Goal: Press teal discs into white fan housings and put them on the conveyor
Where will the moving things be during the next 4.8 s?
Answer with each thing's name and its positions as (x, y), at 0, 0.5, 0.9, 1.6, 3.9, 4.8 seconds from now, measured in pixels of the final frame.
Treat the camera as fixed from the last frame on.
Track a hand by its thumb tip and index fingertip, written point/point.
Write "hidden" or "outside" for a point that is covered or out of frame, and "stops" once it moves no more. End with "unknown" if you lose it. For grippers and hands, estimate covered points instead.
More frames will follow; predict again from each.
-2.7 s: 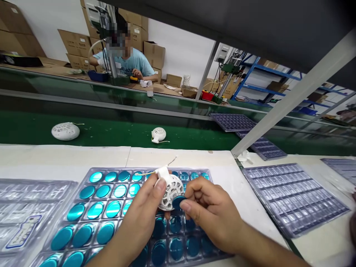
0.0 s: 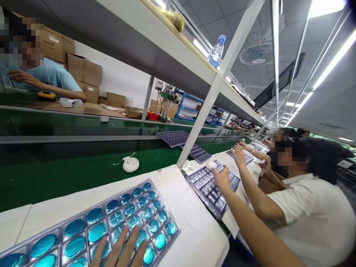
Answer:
white fan housing: (211, 166) (209, 167) (38, 249) (44, 256) (105, 205) (129, 172)
teal disc: hidden hidden (91, 216) (110, 210) (102, 215) hidden
right hand: (213, 167)/(217, 164) (203, 165)/(215, 160) (95, 217)/(90, 208) (105, 208)/(114, 208) (96, 219)/(100, 191) (213, 161)/(218, 159)

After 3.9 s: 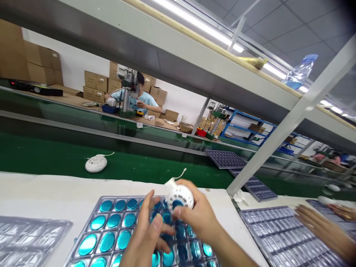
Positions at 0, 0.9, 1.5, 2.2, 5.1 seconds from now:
white fan housing: (180, 199) (191, 178) stops
white fan housing: hidden (280, 208) (212, 211) (150, 214) (184, 172)
right hand: (176, 206)/(174, 186) (287, 202)/(296, 202) (211, 221)/(226, 190) (170, 234)/(170, 235) (193, 180)/(191, 168)

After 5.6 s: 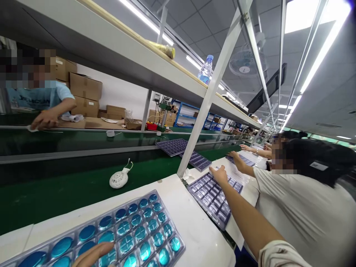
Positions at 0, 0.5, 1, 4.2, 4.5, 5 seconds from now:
white fan housing: (215, 169) (178, 194) outside (135, 168) stops
white fan housing: hidden hidden hidden (214, 172) (207, 170) outside
right hand: (214, 166)/(218, 165) (180, 200)/(191, 175) outside (213, 165)/(217, 164) (203, 168)/(212, 163) outside

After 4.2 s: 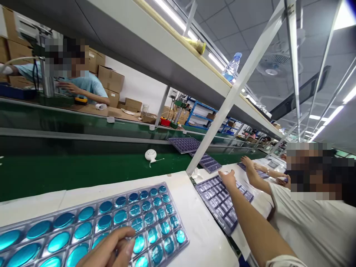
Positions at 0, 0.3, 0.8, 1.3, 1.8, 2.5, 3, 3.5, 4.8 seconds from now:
white fan housing: (224, 175) (217, 171) (91, 227) (115, 233) (124, 240) (130, 262) (130, 266) (143, 192) (121, 166)
teal disc: hidden hidden hidden (137, 260) (131, 249) outside outside hidden hidden
right hand: (224, 168)/(228, 167) (214, 168)/(224, 165) outside (136, 262)/(141, 258) (136, 246)/(132, 247) outside/(122, 234) outside/(126, 237) (142, 189)/(142, 178) unknown

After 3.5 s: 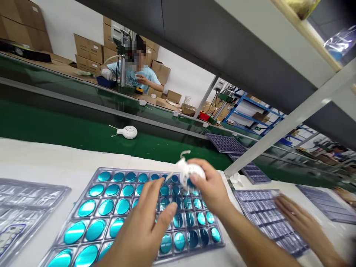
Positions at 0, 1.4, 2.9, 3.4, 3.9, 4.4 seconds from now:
white fan housing: (192, 175) (43, 117) stops
white fan housing: hidden hidden (159, 197) (159, 200) (162, 206) (166, 215)
teal disc: hidden hidden (163, 206) (164, 206) (162, 212) (166, 223)
left hand: (173, 200)/(165, 179) (172, 227)/(180, 219) (157, 185)/(156, 179) (160, 189)/(156, 180) (162, 199)/(162, 188) (170, 210)/(168, 193)

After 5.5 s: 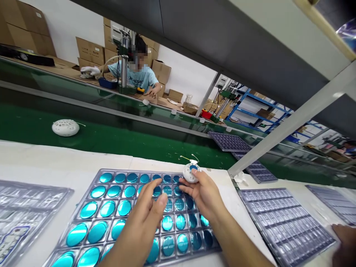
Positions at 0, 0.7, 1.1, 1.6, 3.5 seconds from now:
white fan housing: (191, 173) (183, 127) stops
left hand: (162, 194)/(161, 182) (177, 218)/(181, 210) (169, 214)/(174, 200) (170, 219)/(167, 192) (145, 195)/(144, 173)
right hand: (191, 170)/(191, 171) (180, 184)/(176, 192) (175, 192)/(171, 199) (170, 203)/(164, 189) (193, 184)/(191, 173)

